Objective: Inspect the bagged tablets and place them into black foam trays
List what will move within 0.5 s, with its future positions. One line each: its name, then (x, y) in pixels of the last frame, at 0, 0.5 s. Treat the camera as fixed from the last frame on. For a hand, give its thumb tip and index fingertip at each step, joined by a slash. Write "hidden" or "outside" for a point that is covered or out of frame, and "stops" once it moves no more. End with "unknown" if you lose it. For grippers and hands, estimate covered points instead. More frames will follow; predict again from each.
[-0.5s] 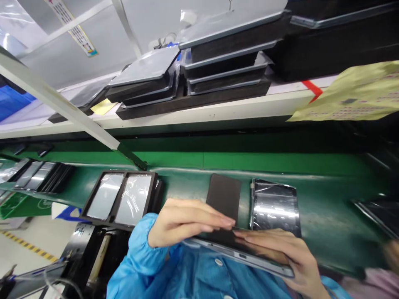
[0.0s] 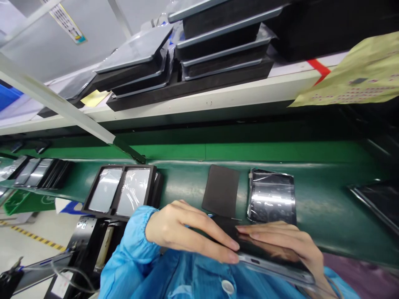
left hand: (217, 258)/(233, 261) (211, 256)/(237, 247)

